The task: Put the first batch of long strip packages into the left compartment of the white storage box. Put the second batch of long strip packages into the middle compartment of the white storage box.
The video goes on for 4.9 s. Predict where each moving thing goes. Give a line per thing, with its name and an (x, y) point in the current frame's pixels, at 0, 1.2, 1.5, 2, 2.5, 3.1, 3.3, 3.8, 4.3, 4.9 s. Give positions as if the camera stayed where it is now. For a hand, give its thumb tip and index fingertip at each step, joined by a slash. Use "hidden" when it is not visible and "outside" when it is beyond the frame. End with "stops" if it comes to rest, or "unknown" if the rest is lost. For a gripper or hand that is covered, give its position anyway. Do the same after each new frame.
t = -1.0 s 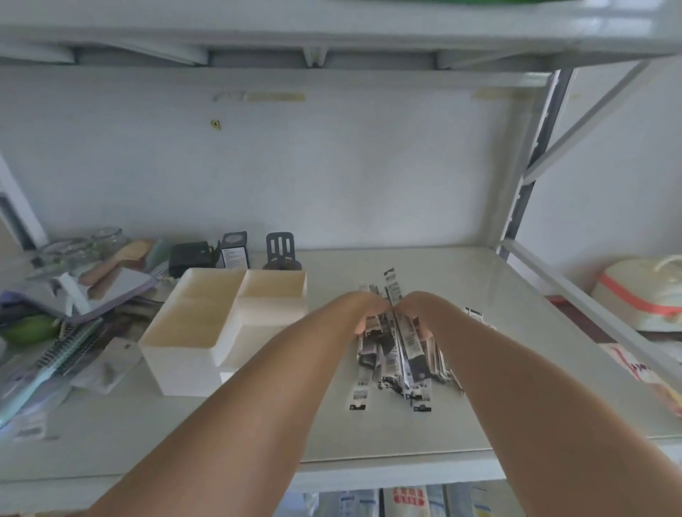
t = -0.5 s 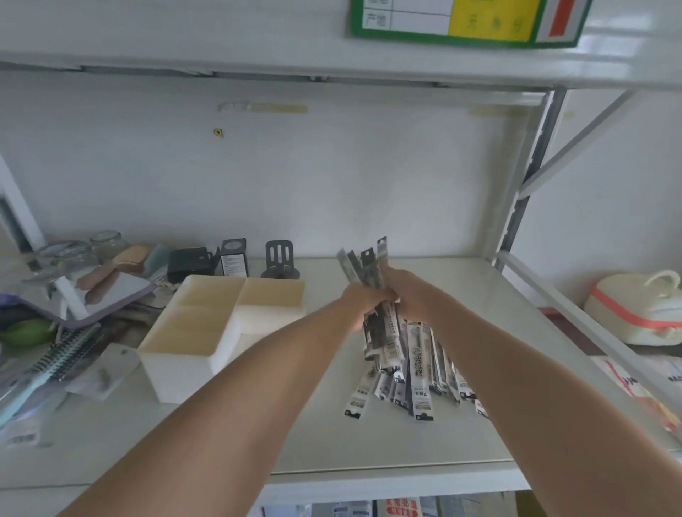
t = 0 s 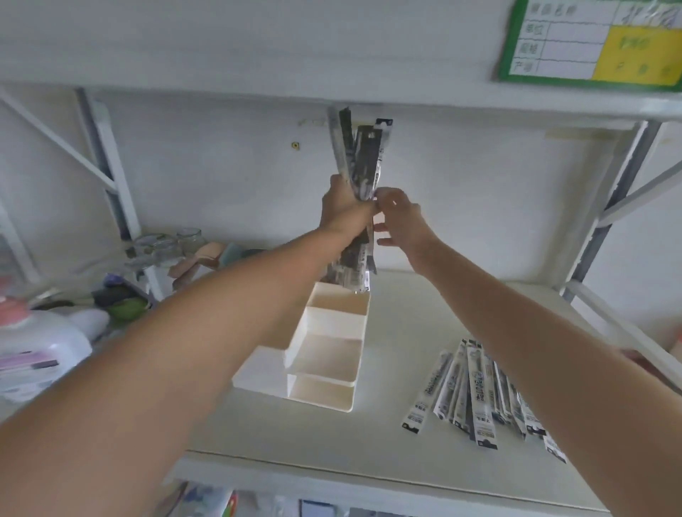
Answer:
bundle of dark long strip packages: (358, 200) (295, 254) (284, 274) (285, 282) stops
bundle of white long strip packages: (469, 392) (469, 392) (469, 392) (469, 392) (469, 392) (469, 392) (469, 392) (585, 403) (529, 333) (344, 213)
left hand: (382, 198)/(359, 186) (311, 285)/(302, 253) (280, 239)/(275, 245) (266, 237)/(265, 237) (257, 242)/(259, 238) (477, 342)/(461, 339) (474, 365)/(440, 352) (531, 381)/(482, 353) (510, 319)/(472, 315) (372, 228)/(369, 208)
right hand: (380, 197)/(371, 200) (290, 297)/(298, 282) (287, 286)/(306, 291) (299, 293)/(323, 282) (363, 289)/(390, 280) (549, 352)/(556, 373) (539, 347)/(540, 365) (533, 374)/(543, 381) (496, 309)/(487, 308) (353, 272)/(339, 251)

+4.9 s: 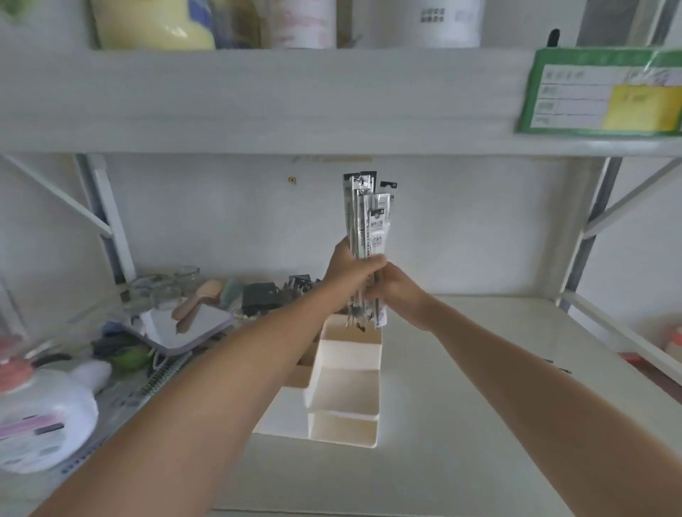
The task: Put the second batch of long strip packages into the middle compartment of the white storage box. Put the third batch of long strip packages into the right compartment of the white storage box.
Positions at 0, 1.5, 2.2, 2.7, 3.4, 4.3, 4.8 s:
bundle of white long strip packages: (367, 247) (352, 295) stops
small bundle of white long strip packages: (561, 401) (561, 401) (561, 401) (585, 420) (382, 250) (266, 280) (270, 302)
left hand: (384, 257)/(378, 238) (355, 219)/(336, 201) (532, 377)/(502, 372) (593, 408)/(555, 395) (378, 258)/(389, 244) (294, 270)/(282, 274) (304, 301)/(289, 307)
right hand: (369, 302)/(351, 281) (357, 315)/(357, 309) (596, 382)/(604, 397) (586, 383)/(587, 392) (377, 242)/(362, 245) (297, 299)/(293, 299) (305, 295)/(294, 305)

